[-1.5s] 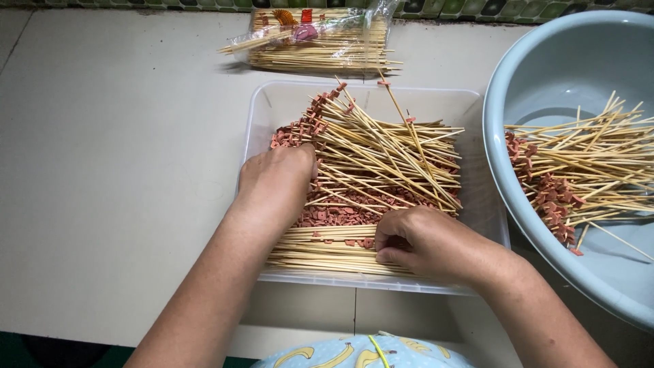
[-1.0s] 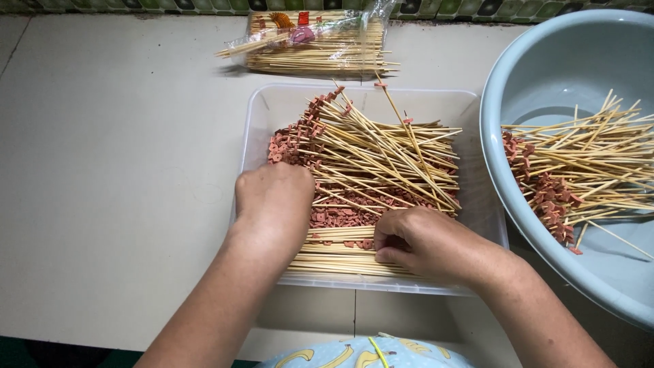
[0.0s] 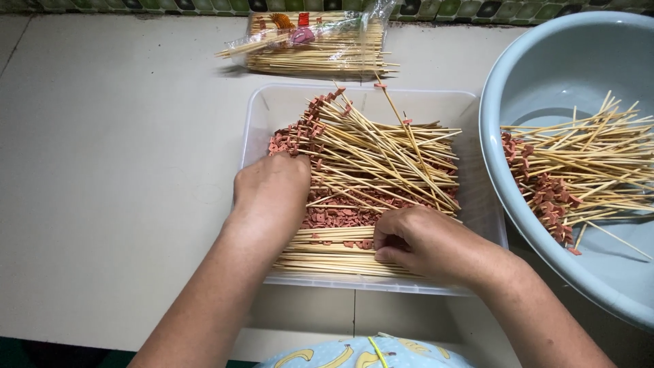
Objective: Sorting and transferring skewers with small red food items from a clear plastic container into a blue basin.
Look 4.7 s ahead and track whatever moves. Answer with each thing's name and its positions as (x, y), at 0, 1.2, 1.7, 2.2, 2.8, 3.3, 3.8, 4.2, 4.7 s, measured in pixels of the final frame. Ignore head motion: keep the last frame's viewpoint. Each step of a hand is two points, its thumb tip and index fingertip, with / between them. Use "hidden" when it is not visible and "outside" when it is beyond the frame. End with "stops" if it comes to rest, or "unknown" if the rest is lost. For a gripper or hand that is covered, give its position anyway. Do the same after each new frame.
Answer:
bamboo skewer: hidden hidden hidden hidden hidden (367, 226) (369, 158) (372, 158) (368, 163)
left hand: (284, 184)/(296, 181) (292, 206)/(303, 211) (284, 204)/(296, 207) (285, 203)/(302, 210) (280, 209)/(301, 208) (301, 188)/(308, 184) (293, 127)/(293, 125) (296, 122)/(290, 110) (295, 126)/(284, 116)
right hand: (380, 251)/(382, 250) (382, 249)/(382, 248) (381, 251)/(377, 247) (381, 250)/(379, 248) (379, 252)/(381, 250) (380, 234)/(378, 234) (401, 192)/(376, 168) (399, 186)/(375, 156) (404, 189)/(373, 163)

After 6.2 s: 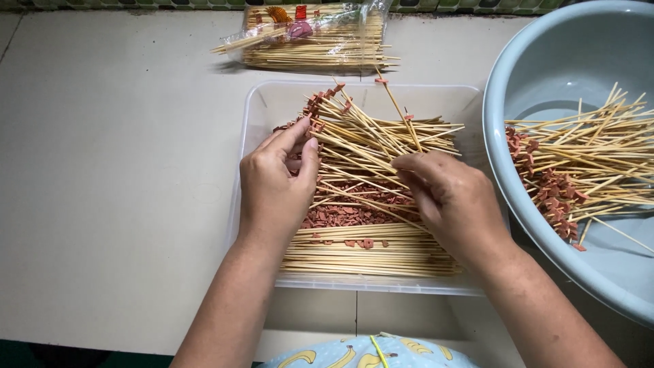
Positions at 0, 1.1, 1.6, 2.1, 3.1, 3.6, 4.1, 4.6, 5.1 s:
bamboo skewer: hidden hidden hidden hidden (374, 186) (352, 148) (351, 150) (353, 151) (364, 153)
small red food slice: hidden hidden hidden hidden hidden (284, 122) (279, 118) (279, 117) (298, 122)
left hand: (311, 144)/(309, 121) (322, 220)/(329, 209) (318, 210)/(319, 214) (303, 205)/(309, 216) (311, 145)/(312, 141) (281, 128)/(268, 106) (270, 119)/(260, 102) (277, 121)/(265, 94) (301, 129)/(296, 108)
right hand: (407, 177)/(389, 164) (436, 175)/(405, 155) (377, 269)/(376, 266) (379, 264)/(384, 265) (396, 199)/(384, 193) (401, 176)/(387, 170) (403, 181)/(388, 176) (409, 179)/(392, 177) (409, 176)/(393, 174)

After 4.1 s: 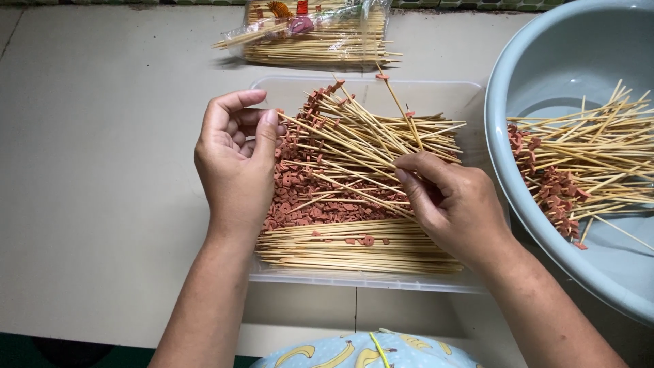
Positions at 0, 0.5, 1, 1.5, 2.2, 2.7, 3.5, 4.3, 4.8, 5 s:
bamboo skewer: (352, 146) (354, 147) (365, 149) (376, 139) hidden hidden hidden hidden hidden hidden
small red food slice: (279, 113) (279, 112) (298, 117) (311, 113) hidden hidden hidden hidden hidden hidden
left hand: (270, 115)/(260, 97) (277, 117)/(265, 89) (301, 125)/(296, 103) (305, 131)/(300, 95) (314, 191)/(321, 182) (324, 191)/(319, 188) (333, 213)/(331, 210) (308, 185)/(298, 168) (307, 181)/(301, 176) (305, 174)/(304, 171)
right hand: (403, 177)/(389, 173) (409, 175)/(393, 173) (409, 172)/(393, 170) (420, 160)/(404, 154) (419, 171)/(412, 157) (380, 254)/(375, 251) (382, 247)/(376, 242) (385, 243)/(376, 236) stops

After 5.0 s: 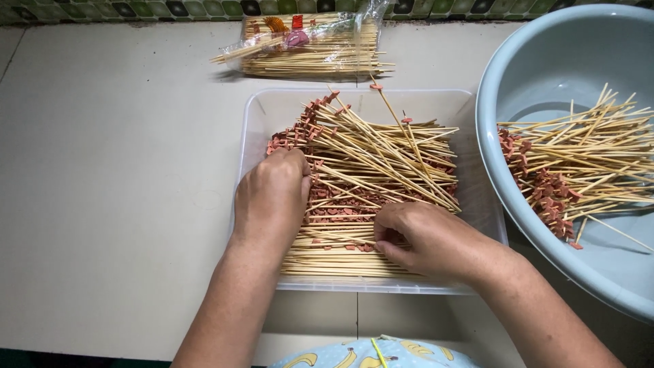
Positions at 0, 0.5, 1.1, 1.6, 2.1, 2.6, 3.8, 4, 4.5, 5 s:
bamboo skewer: hidden hidden hidden hidden hidden hidden (374, 221) (378, 200) (376, 179) (371, 180)
left hand: (304, 182)/(303, 180) (297, 194)/(298, 191) (286, 198)/(297, 206) (287, 210)/(293, 215) (290, 204)/(295, 199) (285, 207)/(294, 212) (296, 176)/(297, 166) (297, 165)/(299, 159) (300, 155)/(305, 147) (294, 150)/(300, 136)
right hand: (383, 245)/(379, 245) (385, 242)/(384, 242) (385, 241)/(382, 241) (386, 241)/(384, 239) (387, 239)/(386, 238) (388, 240)/(386, 241) (392, 230)/(388, 230) (396, 208)/(393, 199) (404, 194)/(374, 172) (402, 195)/(372, 176)

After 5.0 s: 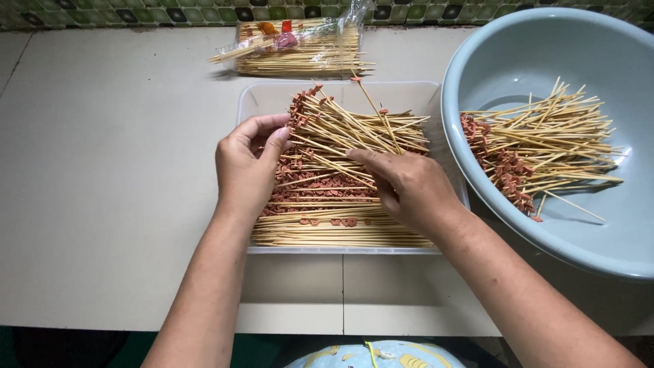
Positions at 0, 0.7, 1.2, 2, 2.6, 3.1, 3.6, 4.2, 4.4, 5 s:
left hand: (283, 131)/(288, 119) (291, 132)/(293, 121) (286, 133)/(293, 121) (288, 141)/(294, 128) (295, 148)/(302, 135) (315, 194)/(321, 192) (317, 207)/(322, 197) (316, 193)/(319, 191) (313, 184)/(318, 180) (341, 213)/(342, 219)
right hand: (378, 170)/(351, 152) (371, 172)/(342, 150) (369, 171)/(344, 152) (381, 157)/(370, 148) (386, 162)/(359, 148) (389, 155)/(369, 135) (366, 189)/(358, 183) (363, 219)/(357, 207) (364, 217)/(359, 208) (369, 207)/(366, 203)

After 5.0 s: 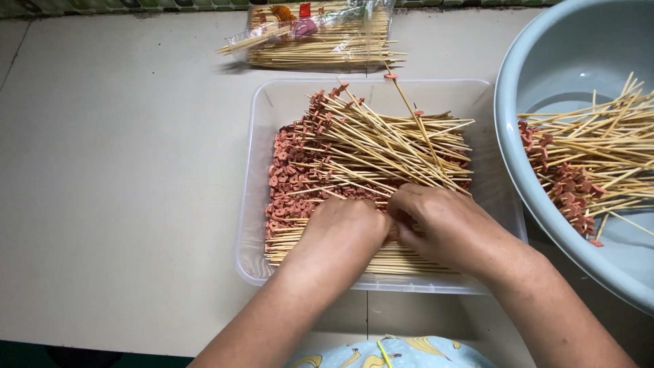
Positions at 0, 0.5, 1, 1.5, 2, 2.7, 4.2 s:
left hand: (368, 233)/(369, 238) (370, 229)/(368, 237) (340, 164)/(343, 167) (314, 133)/(316, 136) (314, 135)/(315, 139) (314, 135)/(314, 145) (329, 140)/(332, 133)
right hand: (403, 229)/(399, 224) (402, 221)/(398, 219) (410, 198)/(386, 174) (410, 202)/(374, 163) (411, 201)/(374, 162) (404, 213)/(373, 167) (424, 208)/(377, 165)

